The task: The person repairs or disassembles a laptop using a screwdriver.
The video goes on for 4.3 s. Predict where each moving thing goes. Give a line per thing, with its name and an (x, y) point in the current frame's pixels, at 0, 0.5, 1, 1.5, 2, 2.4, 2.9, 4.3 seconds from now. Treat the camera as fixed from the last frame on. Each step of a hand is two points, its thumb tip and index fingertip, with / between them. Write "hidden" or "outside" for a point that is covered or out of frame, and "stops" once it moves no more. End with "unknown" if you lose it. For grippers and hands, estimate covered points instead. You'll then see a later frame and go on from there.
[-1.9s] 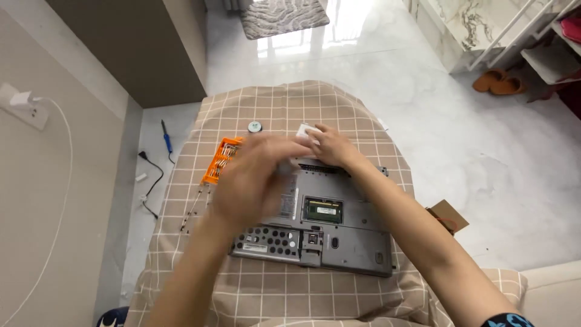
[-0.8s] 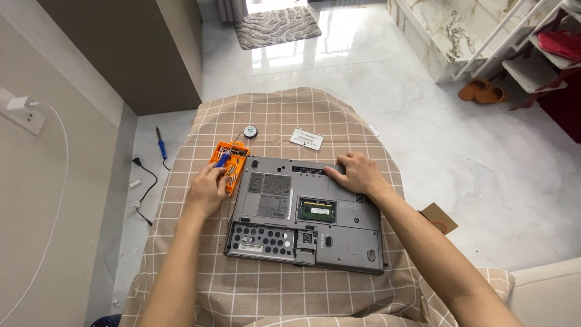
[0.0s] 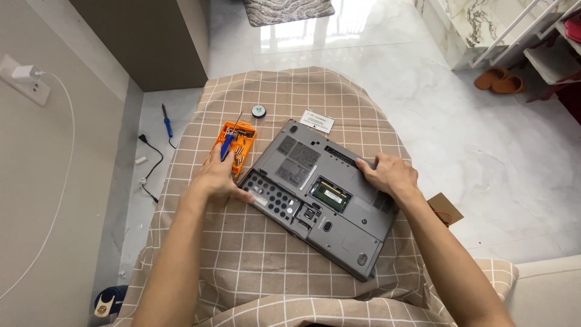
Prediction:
gray laptop: (320, 197) (323, 201) (326, 201) (310, 193) (308, 182) stops
blue-handled screwdriver: (227, 143) (227, 142) (226, 143) (219, 148) (221, 152) (222, 151) (221, 155) (191, 164)
small gray memory cover with white label: (317, 121) (317, 121) (317, 121) (317, 121) (320, 112) (335, 89) (319, 126) (232, 154)
left hand: (253, 202)/(230, 149) (248, 189)/(232, 148) (243, 181)/(229, 150) (248, 174)/(227, 153) (249, 175)/(241, 160) (246, 179)/(240, 176) (244, 178)/(240, 175) (199, 171)/(197, 169)
right hand: (358, 162)/(378, 169) (339, 167)/(345, 141) (348, 153)/(341, 142) (358, 164)/(354, 154) (323, 123)/(334, 110) (330, 108)/(336, 108) (309, 133)/(308, 132) (288, 153)/(290, 119)

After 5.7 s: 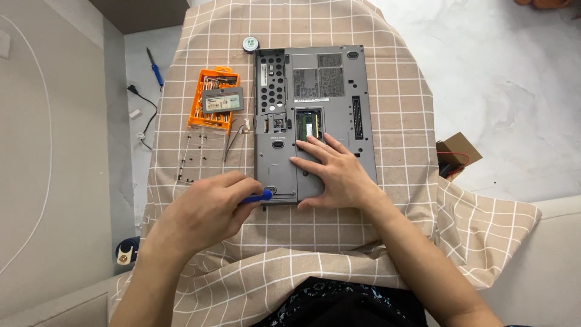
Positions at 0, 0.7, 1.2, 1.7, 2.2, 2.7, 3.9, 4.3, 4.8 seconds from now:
left hand: (258, 205)/(258, 193) (295, 201)/(295, 191) (289, 185)/(290, 174) (303, 197)/(283, 188) (285, 202)/(288, 194) (292, 196)/(292, 182) (275, 197)/(285, 186) (283, 194)/(279, 182) (283, 192)/(281, 177)
right hand: (300, 209)/(292, 159) (305, 202)/(299, 163) (295, 188)/(300, 180) (294, 210)/(293, 195) (295, 205)/(284, 192) (295, 194)/(289, 184) (292, 192)/(279, 186) (287, 190)/(284, 181) (288, 192)/(278, 182)

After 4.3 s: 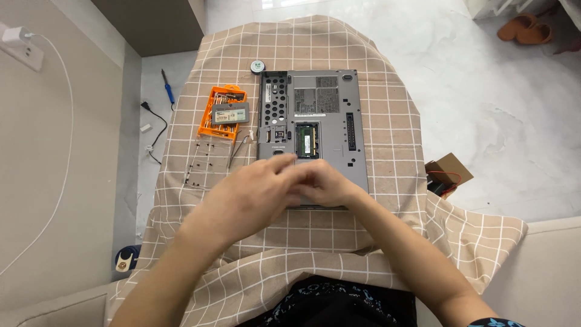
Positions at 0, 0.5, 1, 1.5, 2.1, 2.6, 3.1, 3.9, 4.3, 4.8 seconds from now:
blue-handled screwdriver: hidden hidden hidden (289, 180) hidden hidden (282, 185) (290, 181) (269, 181) hidden
left hand: (286, 190)/(283, 180) (286, 188)/(285, 175) (284, 184)/(287, 171) (285, 181)/(285, 166) (284, 184)/(287, 170) (292, 193)/(289, 171) (284, 182)/(266, 175) (290, 188)/(291, 169) (267, 158)/(270, 148) (278, 207)/(267, 154)
right hand: (289, 193)/(287, 185) (290, 195)/(281, 186) (292, 190)/(287, 183) (287, 189)/(283, 167) (289, 192)/(278, 167) (292, 191)/(277, 158) (303, 210)/(288, 188) (341, 162)/(331, 145) (323, 122)/(323, 96) (332, 123)/(336, 96)

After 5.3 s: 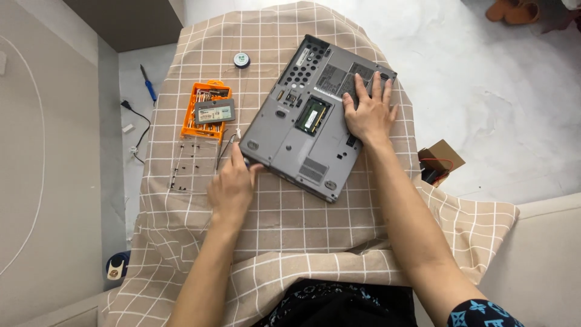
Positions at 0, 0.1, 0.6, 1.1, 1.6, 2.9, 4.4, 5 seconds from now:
blue-handled screwdriver: hidden hidden (259, 138) (278, 140) hidden hidden hidden hidden
left hand: (261, 165)/(233, 142) (259, 155)/(230, 133) (269, 135)/(252, 120) (292, 147)/(279, 127) (294, 144)/(305, 118) (291, 138)/(267, 141) (290, 149)/(283, 141) (285, 150)/(282, 139)
right hand: (344, 96)/(357, 76) (345, 93)/(359, 73) (306, 128)/(304, 109) (302, 132)/(299, 114) (307, 134)/(303, 116) (277, 159)/(280, 152) (294, 160)/(289, 157) (289, 167)/(286, 162)

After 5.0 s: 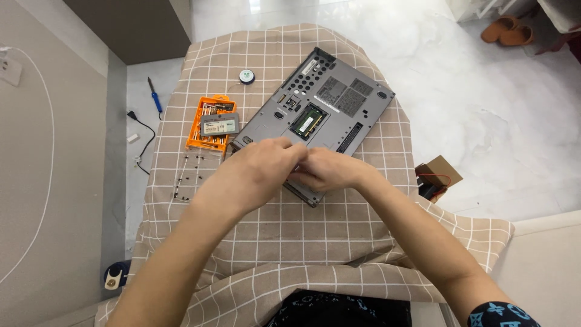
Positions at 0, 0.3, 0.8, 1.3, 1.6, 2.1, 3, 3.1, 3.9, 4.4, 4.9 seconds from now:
blue-handled screwdriver: hidden hidden hidden hidden hidden hidden (241, 158) (235, 161) (282, 165) (260, 165) (242, 167)
left hand: (292, 164)/(289, 154) (300, 160)/(276, 162) (283, 162)/(283, 154) (294, 154)/(291, 152) (295, 155)/(288, 152) (314, 137)/(280, 151) (232, 164)/(225, 145) (230, 165)/(220, 143) (283, 173)/(275, 148) (258, 173)/(251, 155) (241, 175)/(234, 156)
right hand: (293, 181)/(290, 175) (286, 176)/(290, 164) (288, 185)/(285, 165) (300, 169)/(295, 167) (299, 173)/(294, 169) (294, 166)/(298, 159) (328, 211)/(306, 172) (340, 199)/(308, 157) (333, 179)/(313, 131) (337, 192)/(309, 134) (318, 189)/(312, 127)

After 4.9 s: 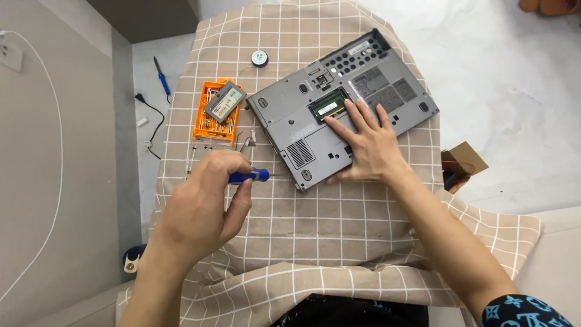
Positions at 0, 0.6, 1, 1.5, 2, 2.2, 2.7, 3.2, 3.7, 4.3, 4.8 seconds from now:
gray laptop: (338, 109) (357, 126) (352, 127) (353, 130) (357, 117) (357, 117) (362, 117) (347, 113) (343, 110) (341, 115) (341, 115)
blue-handled screwdriver: (251, 175) (225, 176) (215, 170) (192, 261) (220, 243) (230, 236) (246, 232) (262, 228) (277, 224) hidden hidden
left hand: (251, 183)/(242, 164) (224, 180)/(211, 162) (224, 172)/(220, 155) (269, 229)/(282, 200) (270, 224)/(287, 200) (301, 205)/(300, 198) (313, 195)/(309, 194) (310, 198)/(309, 195) (349, 244)/(348, 231) (342, 230)/(340, 229) (207, 162)/(206, 153)
right hand: (332, 185)/(326, 120) (318, 189)/(339, 129) (307, 191)/(273, 162) (293, 189)/(275, 184) (299, 129)/(301, 113) (399, 89)/(440, 67) (426, 104)/(442, 124) (411, 99)/(431, 112) (404, 104)/(429, 110) (300, 144)/(308, 105) (301, 174)/(289, 122)

